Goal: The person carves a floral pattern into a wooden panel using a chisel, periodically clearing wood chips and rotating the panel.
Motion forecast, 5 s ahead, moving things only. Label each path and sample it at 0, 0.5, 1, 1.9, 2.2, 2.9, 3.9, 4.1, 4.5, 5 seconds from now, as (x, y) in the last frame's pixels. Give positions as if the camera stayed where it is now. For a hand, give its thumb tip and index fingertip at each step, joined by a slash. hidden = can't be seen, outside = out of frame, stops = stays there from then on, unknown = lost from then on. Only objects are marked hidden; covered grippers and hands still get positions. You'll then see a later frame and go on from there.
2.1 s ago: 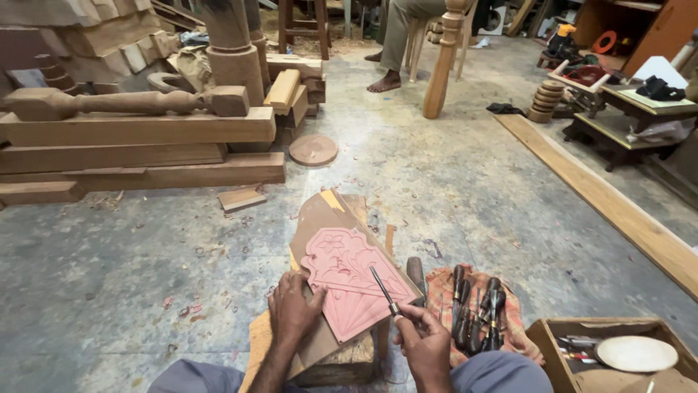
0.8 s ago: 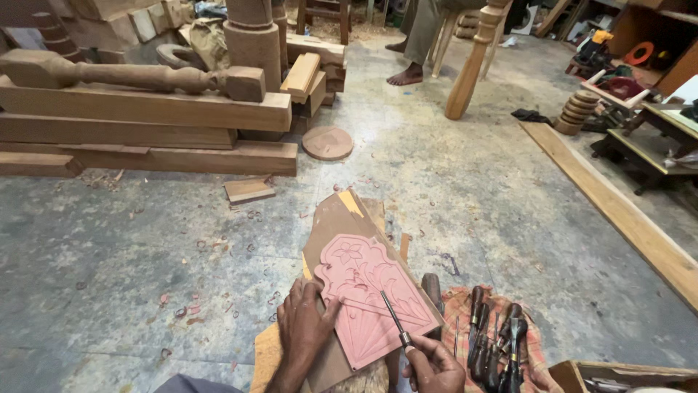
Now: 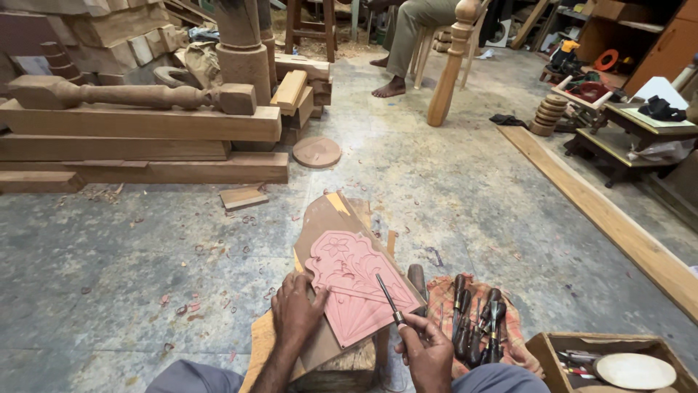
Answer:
left hand: (328, 290)/(310, 280) (326, 291)/(309, 282) (327, 294)/(308, 281) (330, 295)/(309, 281) (330, 296)/(307, 279) (329, 292)/(306, 281) (331, 294)/(309, 280) (332, 294)/(310, 279) (339, 303)/(309, 278) (332, 298)/(309, 280)

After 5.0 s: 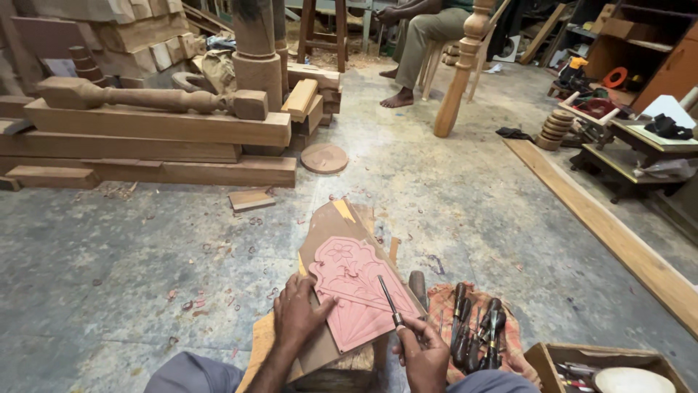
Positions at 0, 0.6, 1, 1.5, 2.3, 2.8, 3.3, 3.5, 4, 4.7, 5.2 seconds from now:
carving chisel with dark handle: (396, 317) (394, 316) (392, 318) (391, 319) (374, 310) (365, 354) (365, 359) (358, 360) (354, 365) (348, 356) (350, 369)
left hand: (335, 301)/(312, 282) (332, 302)/(311, 283) (331, 299)/(311, 280) (331, 297)/(312, 279) (331, 290)/(307, 274) (321, 310)/(313, 302) (321, 305)/(313, 298) (339, 323)/(314, 301) (346, 351)/(315, 297) (342, 343)/(317, 302) (346, 351)/(315, 299)
right hand: (400, 328)/(402, 320) (399, 330)/(400, 321) (395, 330)/(397, 321) (394, 332)/(396, 323) (382, 321)/(381, 312) (373, 369)/(375, 356) (371, 369)/(372, 356) (364, 375)/(364, 361) (361, 380)/(360, 367) (354, 369)/(353, 355) (358, 384)/(357, 370)

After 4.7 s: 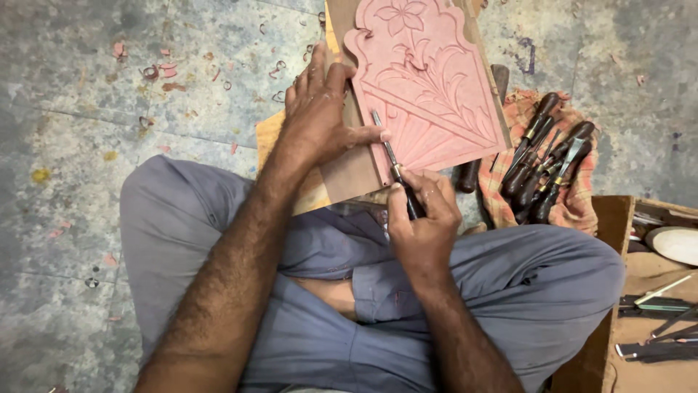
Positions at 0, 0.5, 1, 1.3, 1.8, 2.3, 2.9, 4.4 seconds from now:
carving chisel with dark handle: (395, 168) (395, 186) (396, 173) (396, 179) (394, 164) (394, 150) (402, 176) (395, 165)
right hand: (399, 187)/(403, 170) (401, 208)/(406, 191) (398, 195)/(405, 177) (399, 199)/(406, 181) (395, 180)/(401, 163) (401, 170)/(407, 155) (405, 192)/(409, 176) (397, 181)/(401, 164)

